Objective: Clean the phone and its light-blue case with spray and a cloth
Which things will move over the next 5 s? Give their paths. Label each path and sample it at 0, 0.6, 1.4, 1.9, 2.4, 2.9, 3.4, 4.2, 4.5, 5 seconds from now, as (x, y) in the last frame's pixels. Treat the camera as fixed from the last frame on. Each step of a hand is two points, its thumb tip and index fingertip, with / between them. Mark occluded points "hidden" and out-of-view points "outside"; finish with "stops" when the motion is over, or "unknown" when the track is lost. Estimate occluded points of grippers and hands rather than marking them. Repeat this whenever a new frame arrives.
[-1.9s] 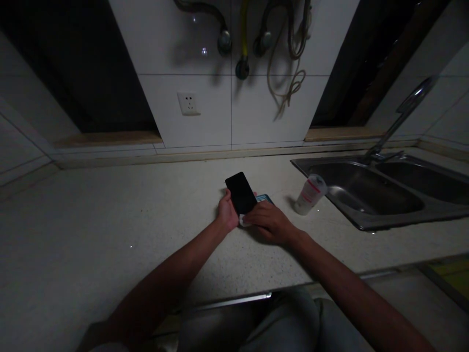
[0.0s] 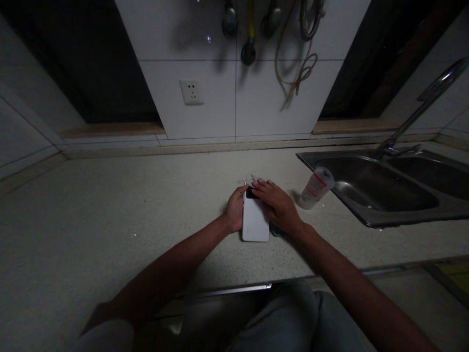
white smartphone: (255, 215) (254, 209) (255, 212) (248, 202) (250, 204) (241, 198) (243, 199) (253, 206) (256, 208) (258, 209)
small grey cleaning cloth: (254, 182) (246, 203) (256, 181) (242, 210) (240, 200) (238, 216) (250, 194) (256, 178) (251, 177) hidden
left hand: (249, 188)/(265, 190) (240, 179)/(270, 188) (241, 181)/(266, 188) (231, 179)/(256, 182) (234, 179)/(260, 183) (221, 181)/(244, 178) (222, 177)/(248, 176) (233, 179)/(263, 181) (236, 180)/(265, 183) (238, 181)/(268, 185)
right hand: (264, 201)/(249, 193) (257, 218)/(241, 218) (264, 205)/(251, 188) (256, 224)/(243, 221) (249, 223)/(235, 212) (250, 231)/(241, 229) (258, 212)/(249, 198) (255, 202)/(257, 176) (248, 204)/(246, 179) (249, 196)/(243, 181)

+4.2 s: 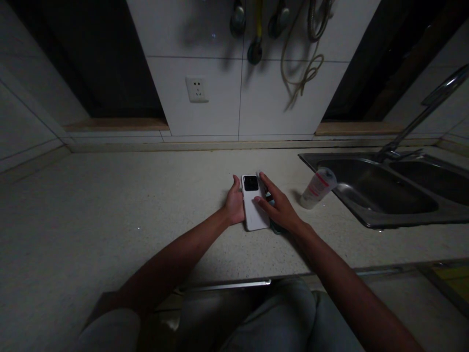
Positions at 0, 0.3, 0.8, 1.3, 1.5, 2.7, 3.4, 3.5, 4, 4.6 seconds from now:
small grey cleaning cloth: (259, 176) (255, 175) hidden hidden hidden hidden hidden hidden (248, 180) (248, 194)
left hand: (236, 176)/(266, 179) (239, 177)/(268, 181) (241, 178)/(271, 183) (240, 179)/(273, 187) (240, 179)/(274, 188) (241, 179)/(273, 188) (242, 179)/(274, 188) (241, 179)/(275, 189) (241, 179)/(273, 188) (238, 178)/(267, 187)
right hand: (258, 199)/(260, 173) (251, 201)/(249, 177) (251, 193)/(247, 178) (252, 194)/(248, 178) (252, 194)/(248, 179) (251, 194)/(249, 181) (251, 196)/(249, 181) (252, 195)/(249, 181) (255, 190)/(246, 179) (256, 207)/(245, 203)

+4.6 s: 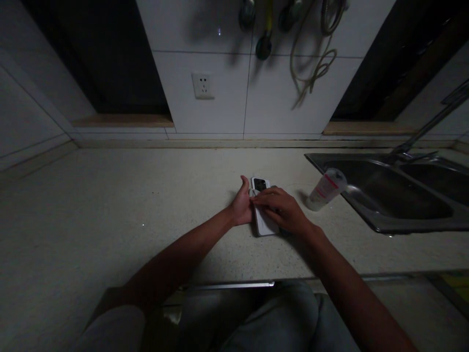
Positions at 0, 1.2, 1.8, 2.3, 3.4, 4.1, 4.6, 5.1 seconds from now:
white smartphone: (265, 207) (250, 194) (252, 199) (252, 199) (255, 203) (254, 204) (250, 201) (255, 207)
light-blue phone case: (288, 222) (288, 222) (288, 222) (288, 222) (278, 209) (278, 214) (271, 211) (275, 212)
small grey cleaning cloth: (254, 195) (268, 203) (297, 201) hidden hidden hidden hidden hidden
left hand: (243, 177)/(273, 188) (230, 175)/(253, 177) (237, 172)/(263, 179) (238, 172)/(266, 180) (243, 174)/(273, 182) (246, 175)/(270, 184) (254, 173)/(255, 191) (261, 191)/(253, 183)
right hand: (262, 207)/(251, 203) (276, 211)/(271, 212) (304, 193)/(300, 193) (305, 202)/(304, 204) (265, 221)/(261, 203) (290, 208)/(289, 211) (283, 214)/(286, 202) (285, 213)/(283, 204)

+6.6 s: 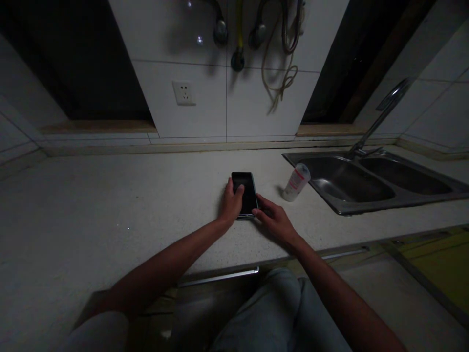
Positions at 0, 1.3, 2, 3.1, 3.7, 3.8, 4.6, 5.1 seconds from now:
white smartphone: hidden (249, 199) (246, 197) (233, 203) (239, 209) stops
light-blue phone case: (246, 215) (251, 204) (246, 201) (234, 207) (240, 213) stops
right hand: (253, 211)/(252, 194) (260, 210)/(257, 198) (251, 224)/(252, 197) (254, 217)/(255, 200) (256, 212)/(252, 213) (258, 209)/(256, 212) (268, 205)/(276, 221) (258, 213)/(262, 221)

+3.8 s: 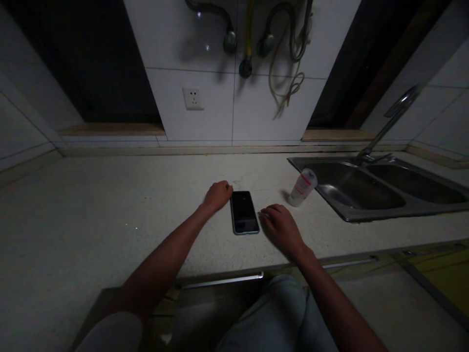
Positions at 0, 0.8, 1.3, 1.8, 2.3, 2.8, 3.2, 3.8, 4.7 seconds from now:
white smartphone: (244, 212) (244, 212) (244, 212) (241, 210) (241, 210) (235, 199) (234, 190) (240, 195) (240, 196)
light-blue phone case: (245, 216) (245, 216) (245, 216) (241, 213) (241, 214) (235, 202) (237, 191) (241, 199) (240, 199)
translucent container with pink label: (302, 187) (302, 187) (302, 187) (302, 187) (302, 186) (279, 178) (282, 180) (286, 179) (286, 178)
left hand: (230, 187)/(229, 193) (238, 190)/(229, 193) (257, 207)/(240, 190) (252, 210)/(239, 185) (251, 208)/(236, 190) (248, 194)/(229, 176) (236, 179)/(236, 185) (237, 179)/(249, 186) (241, 181)/(249, 185)
right hand: (264, 213)/(261, 216) (274, 210)/(282, 226) (264, 217)/(267, 225) (295, 200)/(301, 216) (288, 194)/(296, 191) (269, 189)/(273, 186) (272, 191)/(275, 188) (278, 187)/(286, 177) (271, 198)/(285, 210)

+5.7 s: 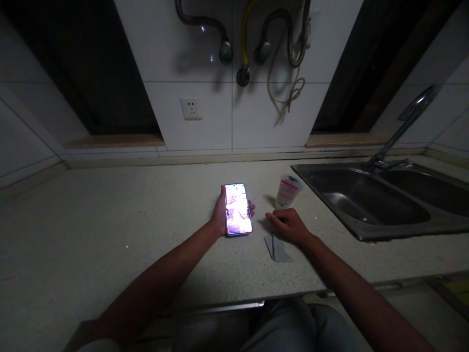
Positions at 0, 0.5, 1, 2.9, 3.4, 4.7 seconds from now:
white smartphone: (237, 209) (232, 204) (237, 201) (239, 202) (235, 206) (236, 220)
light-blue phone case: (238, 213) (233, 208) (239, 206) (242, 195) (238, 202) (238, 205)
left hand: (223, 187)/(244, 195) (215, 187)/(238, 190) (236, 189)/(235, 194) (249, 209)/(228, 185) (242, 215)/(237, 189) (230, 212)/(240, 205)
right hand: (266, 215)/(282, 227) (246, 211)/(250, 220) (253, 200)/(253, 213) (248, 217)/(244, 219) (245, 223)/(243, 214) (247, 227)/(242, 209)

